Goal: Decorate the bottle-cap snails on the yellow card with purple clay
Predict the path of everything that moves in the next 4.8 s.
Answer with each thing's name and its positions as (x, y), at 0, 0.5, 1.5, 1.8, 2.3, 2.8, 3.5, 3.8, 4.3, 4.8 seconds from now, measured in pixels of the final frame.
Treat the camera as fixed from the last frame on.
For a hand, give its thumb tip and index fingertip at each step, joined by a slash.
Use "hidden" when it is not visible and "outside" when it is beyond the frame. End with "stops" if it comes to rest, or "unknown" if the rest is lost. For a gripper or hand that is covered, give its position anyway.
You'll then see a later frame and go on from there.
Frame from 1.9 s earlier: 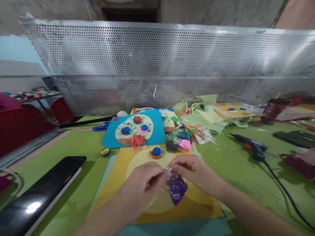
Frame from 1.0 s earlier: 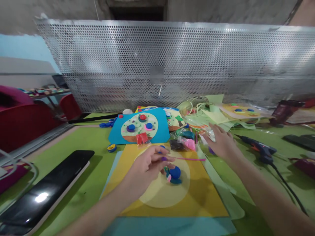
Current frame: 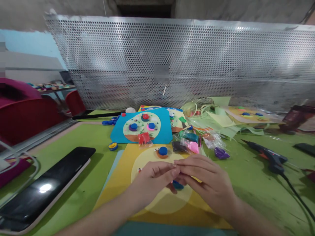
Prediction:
small piece of purple clay: (176, 168) (181, 163) (182, 172) (182, 166) (182, 172) (183, 169) (180, 174) (181, 170) (179, 175) (184, 182)
left hand: (186, 169)/(184, 180) (179, 163)/(181, 170) (183, 180)/(187, 177) (177, 169)/(182, 178) (180, 176)/(183, 186) (178, 175)/(185, 179) (183, 182)/(185, 186) (185, 184)/(187, 172) (181, 178)/(184, 188) (186, 181)/(187, 187)
right hand: (182, 173)/(176, 172) (191, 161)/(184, 159) (179, 171)/(174, 164) (188, 162)/(183, 153) (184, 166)/(178, 163) (189, 161)/(183, 157) (182, 172)/(173, 168) (185, 171)/(177, 154) (181, 176)/(170, 168) (182, 178)/(171, 177)

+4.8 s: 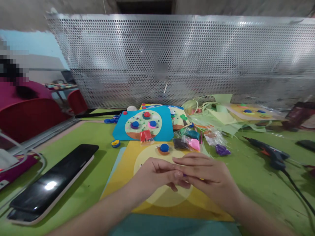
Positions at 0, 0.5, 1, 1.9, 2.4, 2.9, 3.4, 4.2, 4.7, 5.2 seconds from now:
small piece of purple clay: (185, 176) (170, 152) (166, 160) (166, 153) (167, 150) (167, 155) (168, 156) (166, 159) stops
small piece of purple clay: hidden (194, 152) (188, 166) hidden hidden hidden hidden hidden hidden hidden
left hand: (186, 175)/(188, 181) (171, 149)/(176, 152) (178, 163)/(173, 167) (179, 183)/(180, 182) (165, 152)/(172, 150) (169, 159)/(167, 167) (168, 157)/(174, 152) (170, 158)/(172, 160) (171, 166)/(165, 168) (166, 161)/(171, 159)
right hand: (183, 172)/(172, 170) (196, 151)/(184, 143) (182, 168)/(183, 178) (177, 178)/(183, 201) (184, 158)/(178, 155) (184, 153)/(194, 168) (187, 158)/(179, 154) (193, 160)/(193, 171) (186, 167)/(205, 177) (194, 158)/(194, 170)

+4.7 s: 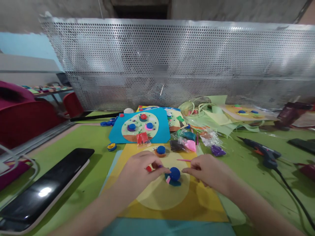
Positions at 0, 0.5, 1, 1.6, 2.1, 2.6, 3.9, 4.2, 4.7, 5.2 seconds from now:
left hand: (167, 169)/(161, 171) (162, 163)/(167, 162) (165, 172)/(161, 172) (163, 166)/(168, 165) (163, 170)/(169, 162) (162, 168)/(171, 161) (188, 200)/(189, 160) (187, 198)/(188, 159) (200, 214)/(199, 173) (201, 215)/(205, 184)
right hand: (182, 169)/(201, 178) (190, 160)/(190, 172) (186, 170)/(195, 176) (195, 169)/(189, 169) (195, 159)/(188, 158) (191, 161)/(184, 163) (177, 178)/(180, 173) (177, 178)/(179, 172) (179, 185)/(174, 180) (178, 188)/(173, 181)

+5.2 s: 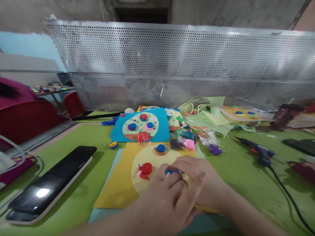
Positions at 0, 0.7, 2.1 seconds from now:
left hand: (198, 204)/(201, 176) (177, 186)/(184, 157) (161, 165)/(160, 148)
right hand: (177, 182)/(172, 176) (175, 179)/(177, 174) (171, 186)/(176, 172)

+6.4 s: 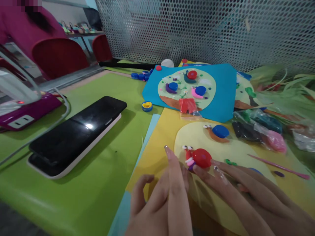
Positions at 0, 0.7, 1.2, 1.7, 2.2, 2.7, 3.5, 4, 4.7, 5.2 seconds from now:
small piece of purple clay: (279, 174) (279, 174) (279, 174) (281, 178) (284, 183) (289, 190) hidden hidden hidden hidden

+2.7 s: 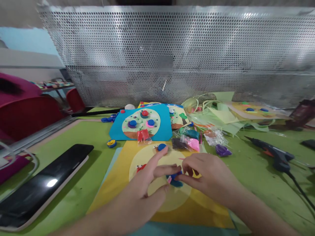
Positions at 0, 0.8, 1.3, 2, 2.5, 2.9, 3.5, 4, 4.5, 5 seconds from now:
small piece of purple clay: (177, 174) hidden hidden hidden hidden hidden (181, 205) (171, 182) (172, 178) (173, 182)
left hand: (166, 184)/(165, 149) (170, 200)/(177, 161) (174, 209)/(176, 162) (168, 202)/(187, 169) (169, 208)/(176, 163) (164, 213)/(181, 171) (176, 208)/(173, 168) (165, 187)/(171, 158) (169, 184)/(173, 155) (169, 182)/(174, 156)
right hand: (176, 174)/(187, 174) (172, 189)/(183, 179) (173, 187)/(184, 175) (178, 183)/(178, 174) (175, 190)/(178, 180) (174, 197)/(177, 186) (173, 226)/(176, 187) (181, 201)/(185, 181) (179, 194)/(186, 187) (183, 199)/(180, 190)

